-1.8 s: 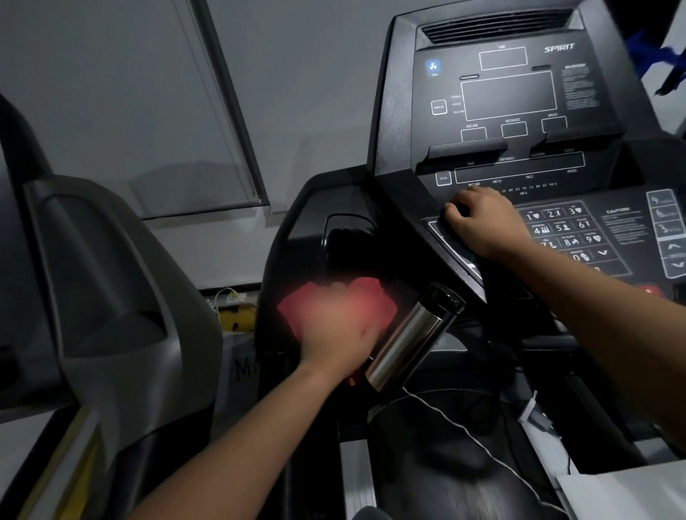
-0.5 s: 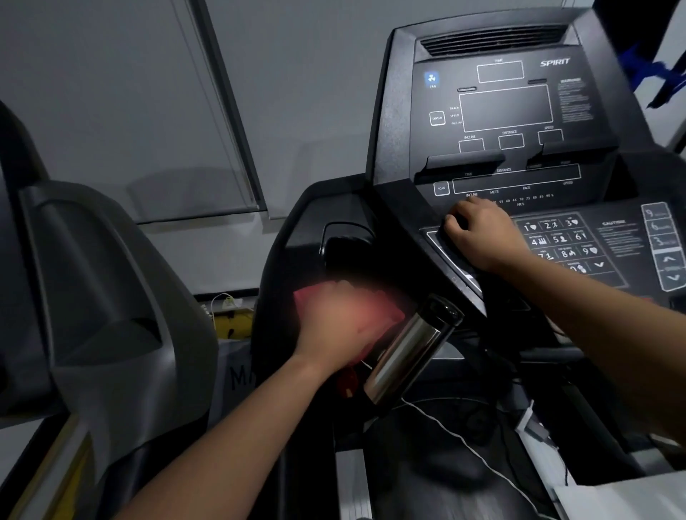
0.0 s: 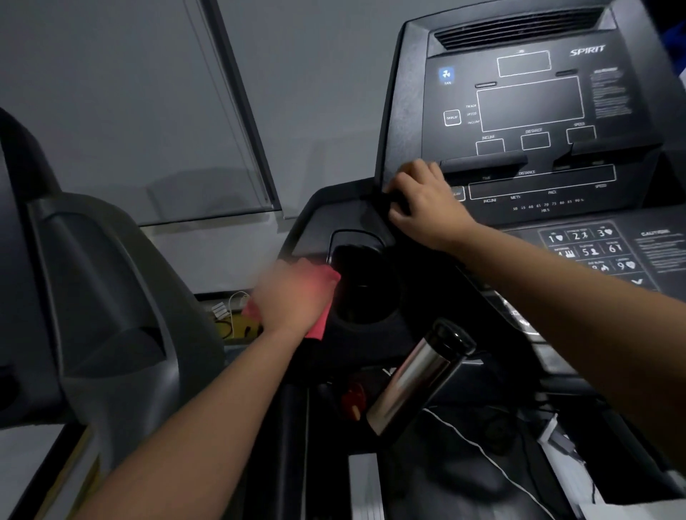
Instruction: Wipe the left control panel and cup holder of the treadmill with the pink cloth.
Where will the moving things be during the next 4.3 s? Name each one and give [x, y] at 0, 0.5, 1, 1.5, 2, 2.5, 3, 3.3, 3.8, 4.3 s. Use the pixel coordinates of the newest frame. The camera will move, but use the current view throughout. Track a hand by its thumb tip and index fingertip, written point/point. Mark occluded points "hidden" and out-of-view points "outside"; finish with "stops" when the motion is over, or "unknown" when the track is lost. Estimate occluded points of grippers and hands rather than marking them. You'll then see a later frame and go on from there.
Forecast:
pink cloth: [302, 297] [304, 265] [322, 324] [400, 300] [392, 271] [341, 235] [316, 225] [335, 245] [315, 316] [303, 276]
left hand: [333, 280]/[306, 267] [335, 253]/[311, 240] [369, 331]/[353, 312] [409, 300]/[408, 283] [385, 262]/[377, 254] [338, 237]/[341, 222] [337, 236]/[312, 214] [331, 267]/[342, 248] [358, 305]/[352, 298] [346, 307]/[344, 276]
right hand: [395, 205]/[392, 194] [389, 194]/[393, 182] stops

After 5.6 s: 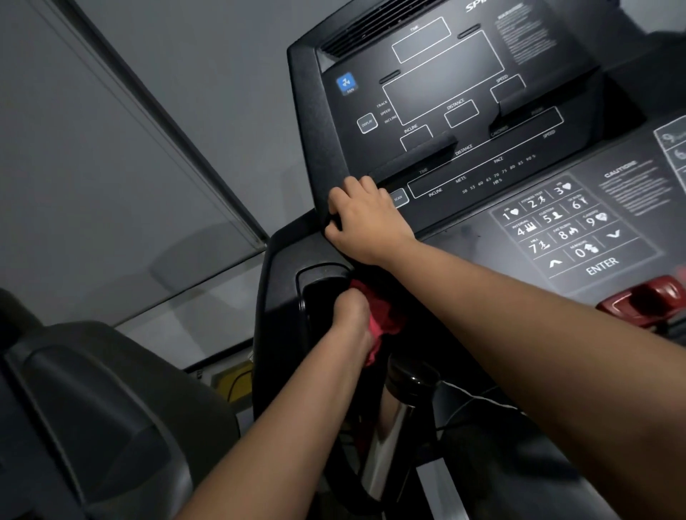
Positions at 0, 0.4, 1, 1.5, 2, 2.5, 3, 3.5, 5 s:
pink cloth: [375, 318] [361, 288] [302, 323] [314, 305] [352, 348] [345, 342] [323, 332] [365, 345] [347, 370]
left hand: [380, 279]/[389, 275] [367, 304]/[354, 302] [340, 345]/[334, 326] [333, 321]/[341, 304] [367, 350]/[371, 331] [347, 327]/[350, 318] [352, 335]/[346, 333] [356, 343]/[357, 343] [346, 376]/[344, 347]

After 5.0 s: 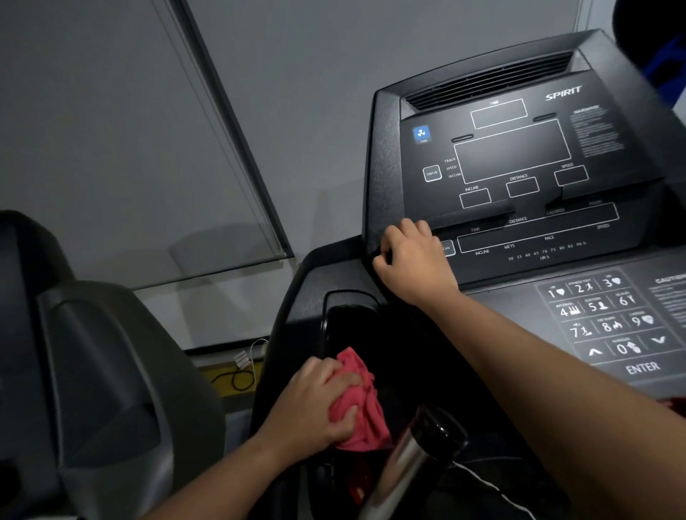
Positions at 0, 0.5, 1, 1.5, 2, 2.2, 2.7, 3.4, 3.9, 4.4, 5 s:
pink cloth: [358, 402] [309, 363] [304, 359] [355, 392] [363, 387] [366, 384] [374, 379] [315, 387] [365, 405] [291, 345] [352, 294]
left hand: [356, 408]/[360, 378] [306, 358]/[295, 345] [302, 362]/[292, 347] [366, 376]/[361, 376] [369, 356]/[374, 344] [358, 346]/[363, 341] [380, 364]/[373, 387] [316, 392]/[321, 377] [368, 421]/[373, 396] [290, 348]/[284, 335] [365, 307]/[356, 287]
right hand: [380, 251]/[386, 249] [398, 269]/[386, 261] [453, 275]/[441, 274] [448, 275]/[446, 281] [445, 270]/[446, 278] [445, 273]/[449, 282] [448, 273]/[451, 282] [447, 272]/[450, 280] [448, 272]/[450, 280] [452, 274]/[457, 281] [452, 270]/[459, 278]

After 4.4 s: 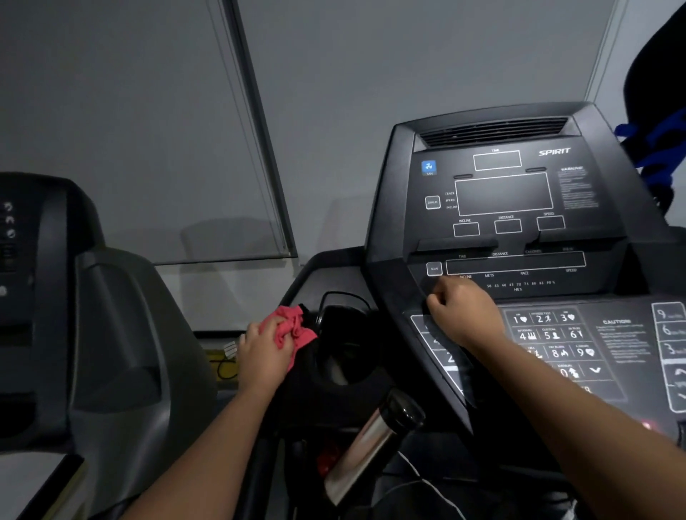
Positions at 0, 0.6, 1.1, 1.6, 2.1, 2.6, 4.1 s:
pink cloth: [287, 333] [347, 297] [305, 290] [281, 315] [337, 279] [267, 305] [315, 289]
left hand: [286, 335]/[282, 324] [357, 310]/[352, 292] [315, 295]/[302, 288] [274, 298]/[258, 299] [352, 294]/[343, 282] [256, 288]/[247, 295] [319, 266]/[299, 257]

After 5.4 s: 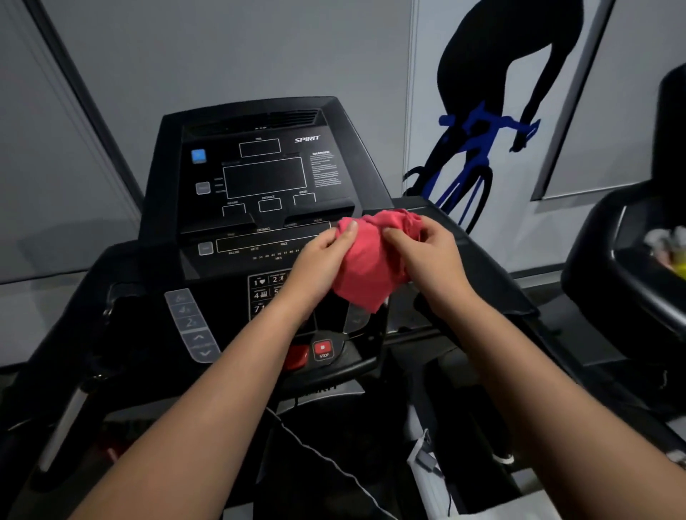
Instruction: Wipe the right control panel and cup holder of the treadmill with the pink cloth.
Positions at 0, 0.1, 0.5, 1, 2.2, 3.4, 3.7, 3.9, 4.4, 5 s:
pink cloth: [372, 257] [385, 252] [361, 236] [368, 221] [455, 211] [406, 219] [403, 219] [417, 218] stops
left hand: [356, 222]/[365, 242] [351, 208]/[356, 231] [337, 182]/[371, 204] [355, 174]/[365, 179] [388, 206]/[377, 191] [384, 162]/[380, 167] stops
right hand: [384, 229]/[375, 219] [388, 214]/[378, 209] [364, 163]/[355, 175] [389, 165]/[389, 189] [453, 200]/[451, 206] [401, 195]/[396, 195] [396, 205]/[391, 201] [418, 197]/[411, 194] [412, 202]/[407, 194] [417, 194]/[412, 190]

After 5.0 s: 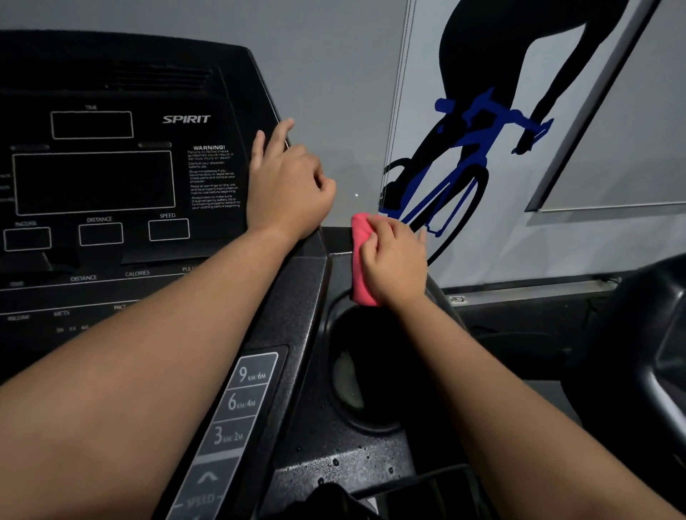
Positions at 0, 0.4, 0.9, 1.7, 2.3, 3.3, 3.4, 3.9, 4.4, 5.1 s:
pink cloth: [367, 258] [367, 271] [381, 268] [398, 292] [363, 261] [359, 258] [360, 262] [391, 280] [363, 273] [354, 260]
right hand: [372, 230]/[370, 217] [363, 262]/[358, 235] [378, 243]/[376, 224] [415, 250]/[416, 250] [342, 251]/[345, 236] [341, 248]/[344, 237] [342, 252]/[347, 235] [398, 245]/[418, 243] [342, 260]/[353, 230] [333, 280]/[347, 240]

